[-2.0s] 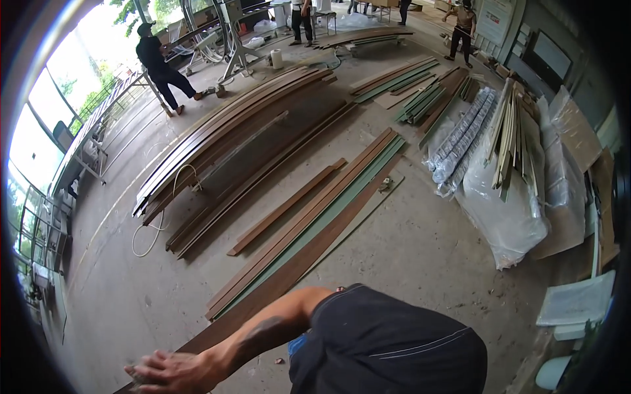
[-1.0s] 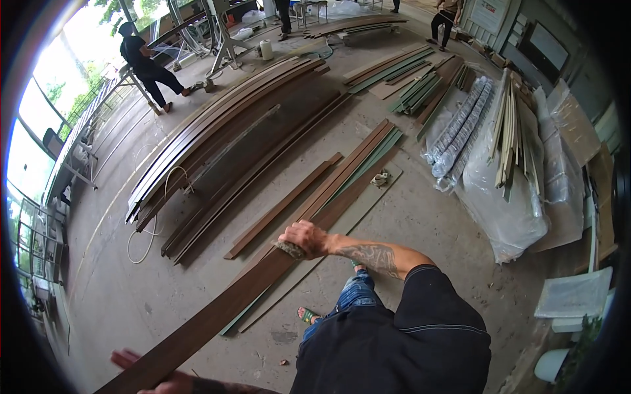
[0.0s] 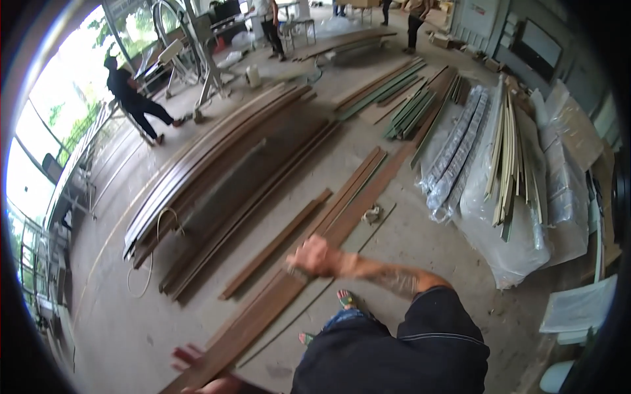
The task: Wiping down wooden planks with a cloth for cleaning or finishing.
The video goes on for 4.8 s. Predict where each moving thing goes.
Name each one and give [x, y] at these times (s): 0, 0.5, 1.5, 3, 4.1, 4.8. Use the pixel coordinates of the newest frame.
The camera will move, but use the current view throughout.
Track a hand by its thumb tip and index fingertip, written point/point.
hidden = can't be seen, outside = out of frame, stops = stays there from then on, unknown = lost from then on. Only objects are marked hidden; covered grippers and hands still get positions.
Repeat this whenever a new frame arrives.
long brown wood-grain plank: [281, 291] [270, 312] [326, 284] [212, 360] [318, 305] [283, 335]
gray-beige wiping cloth: [299, 270] [355, 242] [417, 213] [304, 321] [392, 203] [367, 233]
left hand: [177, 389]/[169, 361] [133, 393]/[133, 375] [101, 359]/[102, 353] [166, 381]/[157, 355] outside unknown
right hand: [303, 264]/[293, 256] [349, 239]/[341, 230] [424, 217]/[419, 207] [307, 337]/[292, 308] [393, 205]/[387, 209] [365, 240]/[367, 231]

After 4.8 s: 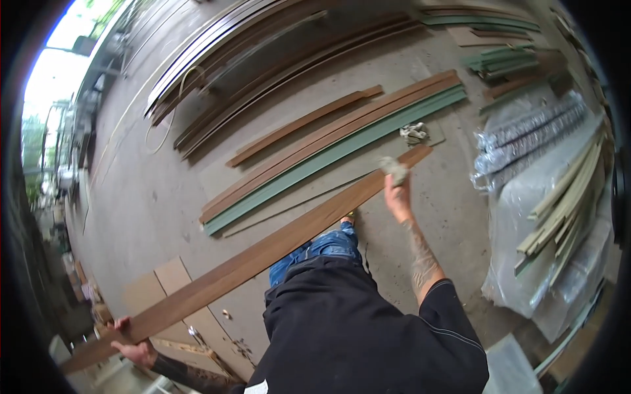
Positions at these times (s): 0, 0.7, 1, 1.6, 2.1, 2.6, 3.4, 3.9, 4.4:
long brown wood-grain plank: [246, 264] [230, 262] [243, 243] [251, 225] [244, 227] [235, 224] [246, 223] [245, 222] [291, 245]
gray-beige wiping cloth: [394, 169] [380, 164] [374, 169] [388, 183] [388, 191] [245, 214] [205, 229] [277, 214] [536, 186]
left hand: [111, 342]/[109, 319] [162, 296]/[162, 274] [163, 280]/[163, 260] [171, 248]/[172, 235] [170, 237]/[172, 227] [177, 230]/[179, 218] [175, 230]/[177, 217] [147, 247]/[141, 236] [111, 263]/[118, 255]
right hand: [388, 176]/[395, 167] [387, 165]/[379, 167] [375, 175]/[367, 175] [376, 182]/[376, 179] [367, 194]/[390, 185] [238, 231]/[238, 200] [212, 247]/[201, 219] [285, 213]/[276, 192] [538, 188]/[543, 181]

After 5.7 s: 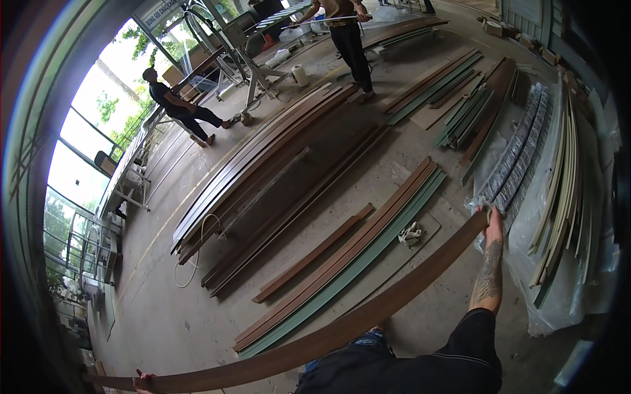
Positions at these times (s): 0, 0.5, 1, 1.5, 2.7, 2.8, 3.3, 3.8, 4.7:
long brown wood-grain plank: [315, 345] [294, 341] [290, 319] [292, 299] [345, 285] [358, 283] [349, 288] [404, 281] [367, 304]
gray-beige wiping cloth: [488, 214] [484, 212] [449, 225] [397, 214] [348, 251] [365, 241] [306, 290] [332, 296] [334, 299]
left hand: [134, 375]/[138, 371] [136, 370]/[136, 361] [150, 353]/[150, 343] [162, 342]/[158, 328] [189, 384]/[187, 367] [191, 381]/[188, 366] [213, 366]/[215, 360] [237, 357]/[245, 347] [250, 346]/[258, 338]
right hand: [493, 204]/[483, 205] [485, 200]/[474, 198] [450, 214]/[440, 211] [408, 216]/[391, 209] [373, 257]/[348, 254] [392, 247]/[364, 242] [321, 300]/[304, 292] [353, 324]/[353, 307] [354, 328]/[357, 287]

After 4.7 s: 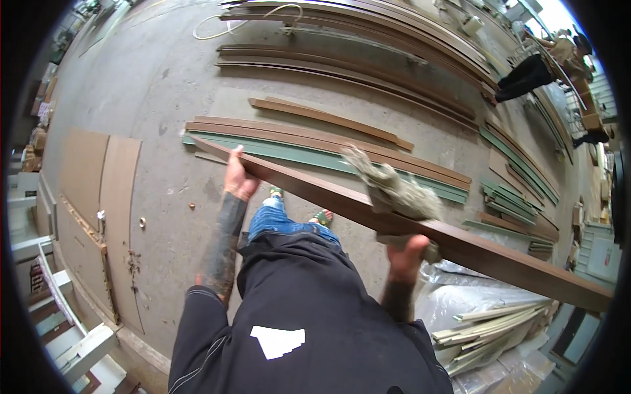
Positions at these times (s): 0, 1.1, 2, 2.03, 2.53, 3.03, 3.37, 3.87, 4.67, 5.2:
long brown wood-grain plank: [414, 230] [408, 237] [378, 282] [374, 280] [343, 284] [356, 289] [374, 240] [428, 204] [438, 184] [336, 173]
gray-beige wiping cloth: [399, 197] [525, 279] [540, 313] [546, 311] [559, 311] [571, 312] [571, 237] [526, 213] [501, 190] [468, 214]
left hand: [240, 144]/[253, 143] [283, 201]/[287, 192] [297, 260]/[300, 257] [297, 261]/[301, 258] [304, 279]/[307, 274] [307, 266]/[307, 262] [281, 237]/[260, 208] [228, 178]/[239, 173] [193, 142]/[206, 129] [198, 130]/[207, 120]
right hand: [400, 243]/[418, 208] [524, 272]/[516, 277] [539, 313]/[535, 319] [540, 312]/[536, 319] [544, 335]/[545, 342] [551, 342]/[554, 338] [579, 262]/[572, 244] [537, 208]/[517, 181] [518, 205]/[510, 182] [479, 207]/[469, 195]

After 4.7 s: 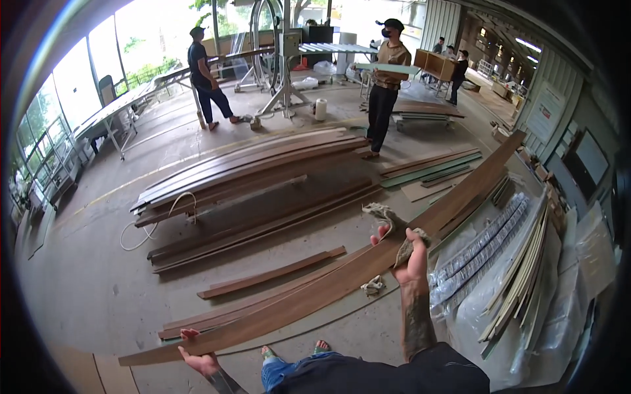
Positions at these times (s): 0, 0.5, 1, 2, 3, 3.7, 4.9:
long brown wood-grain plank: [360, 268] [278, 307] [264, 286] [258, 288] [270, 278] [294, 276] [294, 276]
gray-beige wiping cloth: [396, 231] [400, 262] [339, 266] [331, 260] [316, 263] [294, 282] [285, 277]
long brown wood-grain plank: [286, 287] [286, 287] [286, 287] [286, 287] [286, 287] [249, 302] [297, 269]
left hand: [176, 346]/[180, 334] [174, 336]/[177, 326] [197, 306]/[200, 304] [236, 290]/[239, 290] [222, 298]/[224, 299] [250, 311]/[246, 301] [228, 314]/[225, 305]
right hand: [416, 226]/[397, 220] [402, 251]/[391, 251] [342, 260]/[337, 263] [335, 257]/[331, 258] [320, 266]/[321, 264] [295, 281]/[294, 280] [281, 281]/[287, 279]

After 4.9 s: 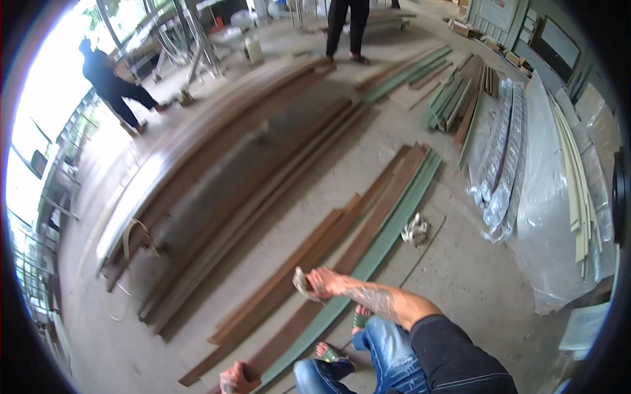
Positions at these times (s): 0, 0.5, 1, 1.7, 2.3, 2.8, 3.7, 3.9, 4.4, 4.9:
gray-beige wiping cloth: [306, 284] [351, 379] outside [476, 361] [458, 366] hidden hidden hidden hidden hidden
right hand: [304, 293]/[310, 284] outside/[357, 383] outside [474, 372]/[477, 359] [467, 376]/[454, 368] unknown

